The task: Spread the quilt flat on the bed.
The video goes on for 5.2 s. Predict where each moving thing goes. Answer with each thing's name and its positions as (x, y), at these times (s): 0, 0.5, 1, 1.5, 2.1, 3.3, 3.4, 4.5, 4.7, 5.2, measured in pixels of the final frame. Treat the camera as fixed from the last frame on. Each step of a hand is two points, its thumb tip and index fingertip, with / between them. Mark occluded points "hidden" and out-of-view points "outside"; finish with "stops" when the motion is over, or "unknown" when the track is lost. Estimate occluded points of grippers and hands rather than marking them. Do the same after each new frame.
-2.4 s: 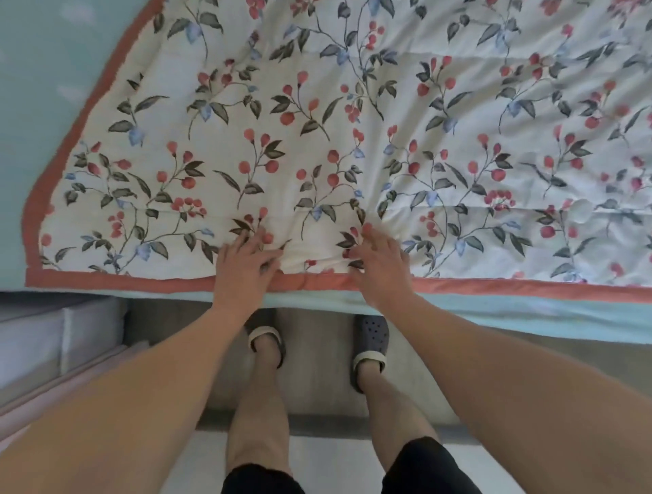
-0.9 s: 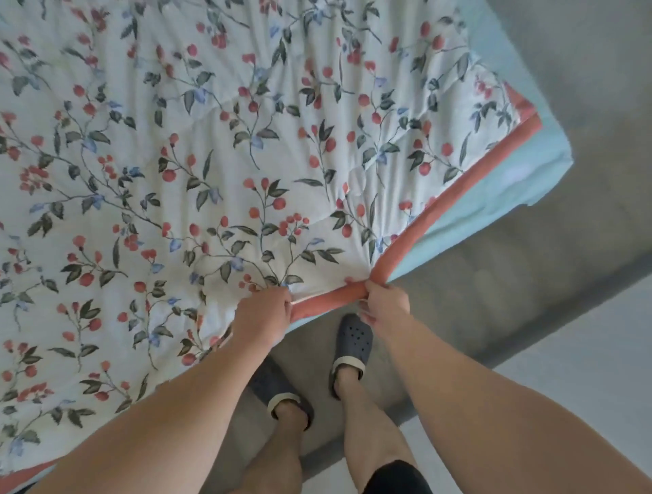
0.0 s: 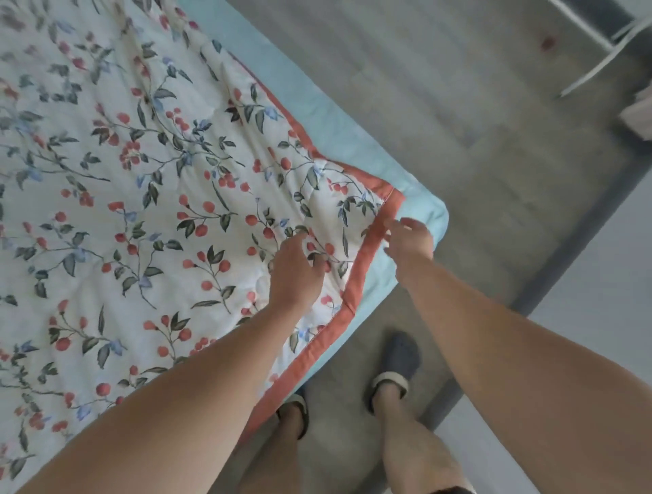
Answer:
white floral quilt with orange trim: (153, 224) (163, 208) (179, 208) (147, 220) (139, 242) (57, 154) (61, 148) (41, 106) (16, 84) outside
left hand: (321, 252)/(304, 231) (378, 218)/(358, 196) (391, 198)/(369, 186) (317, 127)/(288, 123) (330, 115)/(309, 128) outside outside outside outside outside
right hand: (387, 218)/(394, 221) (460, 224)/(458, 232) (443, 183)/(446, 187) (339, 105)/(349, 116) (315, 68)/(316, 79) outside outside outside outside outside

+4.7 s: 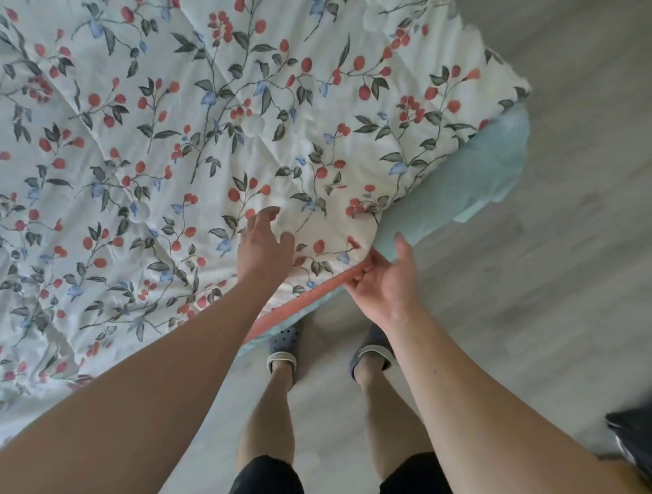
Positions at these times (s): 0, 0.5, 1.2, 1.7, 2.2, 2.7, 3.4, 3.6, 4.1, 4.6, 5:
white floral quilt with orange trim: (204, 143) (220, 112) (260, 85) (262, 106) (219, 124) (219, 124) (196, 129) (217, 149) (209, 177) (208, 178) (214, 158)
left hand: (284, 236)/(277, 211) (378, 191)/(355, 174) (493, 103)/(466, 91) (576, 112)/(530, 109) outside/(486, 4) outside outside outside outside outside outside
right hand: (393, 235)/(354, 239) (498, 171)/(465, 182) (608, 119)/(589, 122) outside outside outside outside outside outside outside outside

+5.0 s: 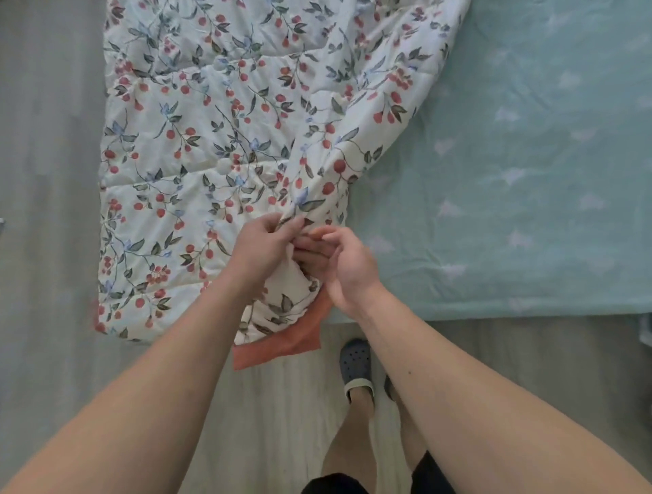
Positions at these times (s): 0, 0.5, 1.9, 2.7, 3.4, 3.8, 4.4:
white floral quilt with orange trim: (244, 132) (244, 140) (442, 154) (425, 182) (459, 188) (481, 183) (485, 181)
left hand: (304, 216)/(304, 232) (244, 212)/(246, 215) outside outside outside outside outside
right hand: (324, 238)/(309, 237) (325, 252)/(317, 252) outside outside outside outside outside

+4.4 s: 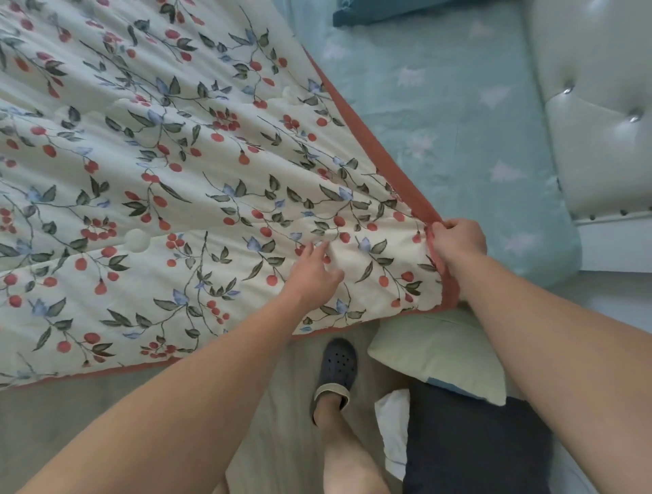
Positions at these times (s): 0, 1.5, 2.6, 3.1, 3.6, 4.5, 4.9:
white floral quilt with orange trim: (183, 183) (151, 77) (130, 208) outside outside outside outside
left hand: (342, 269)/(327, 241) (307, 127)/(283, 92) (156, 307)/(121, 284) (21, 367)/outside outside outside outside
right hand: (432, 227)/(428, 233) (375, 41)/(381, 28) (246, 290)/(255, 253) (72, 319)/(58, 284) outside outside outside

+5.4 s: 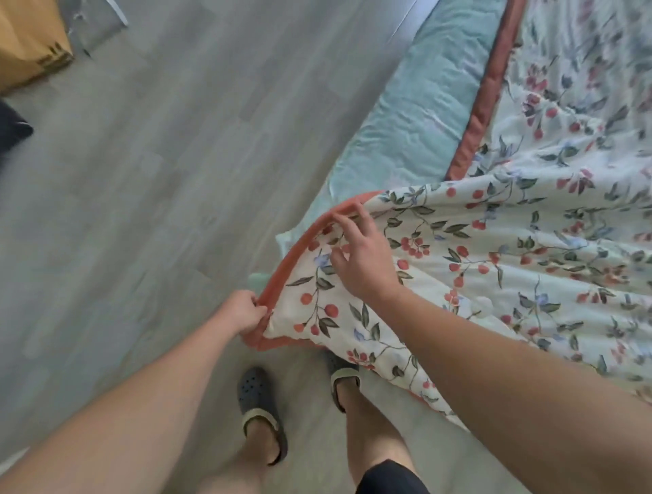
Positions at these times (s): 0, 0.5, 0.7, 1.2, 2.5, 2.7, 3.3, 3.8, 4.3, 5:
white floral quilt with orange trim: (520, 234) (609, 202) outside (555, 242) (591, 82) (598, 50) outside outside outside outside
left hand: (266, 308)/(261, 313) (286, 197)/(283, 190) (341, 158)/(341, 159) (491, 164)/(474, 172) outside outside outside outside outside outside
right hand: (333, 252)/(334, 220) (346, 283)/(361, 274) (396, 225)/(394, 237) (420, 233)/(437, 245) (458, 94)/(457, 124) (451, 81)/(454, 115) outside outside outside outside

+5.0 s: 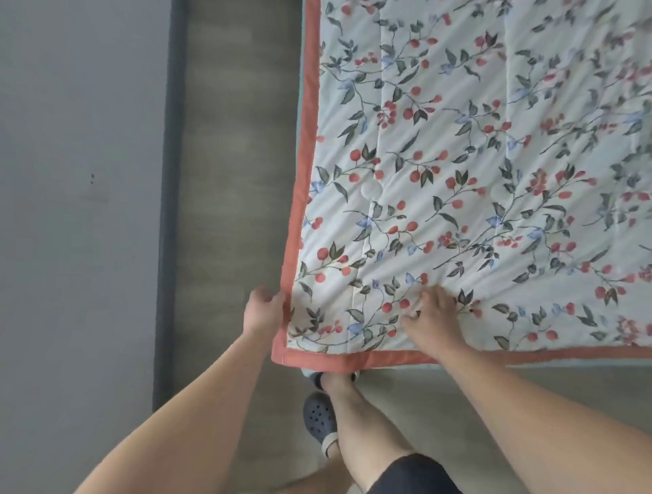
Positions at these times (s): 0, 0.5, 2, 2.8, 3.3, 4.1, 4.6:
white floral quilt with orange trim: (469, 173) (446, 176) outside outside outside outside (555, 157)
left hand: (286, 296)/(278, 298) (265, 230)/(263, 242) outside outside outside outside outside
right hand: (401, 316)/(418, 297) (397, 322)/(423, 320) (350, 6)/(374, 16) outside outside outside outside

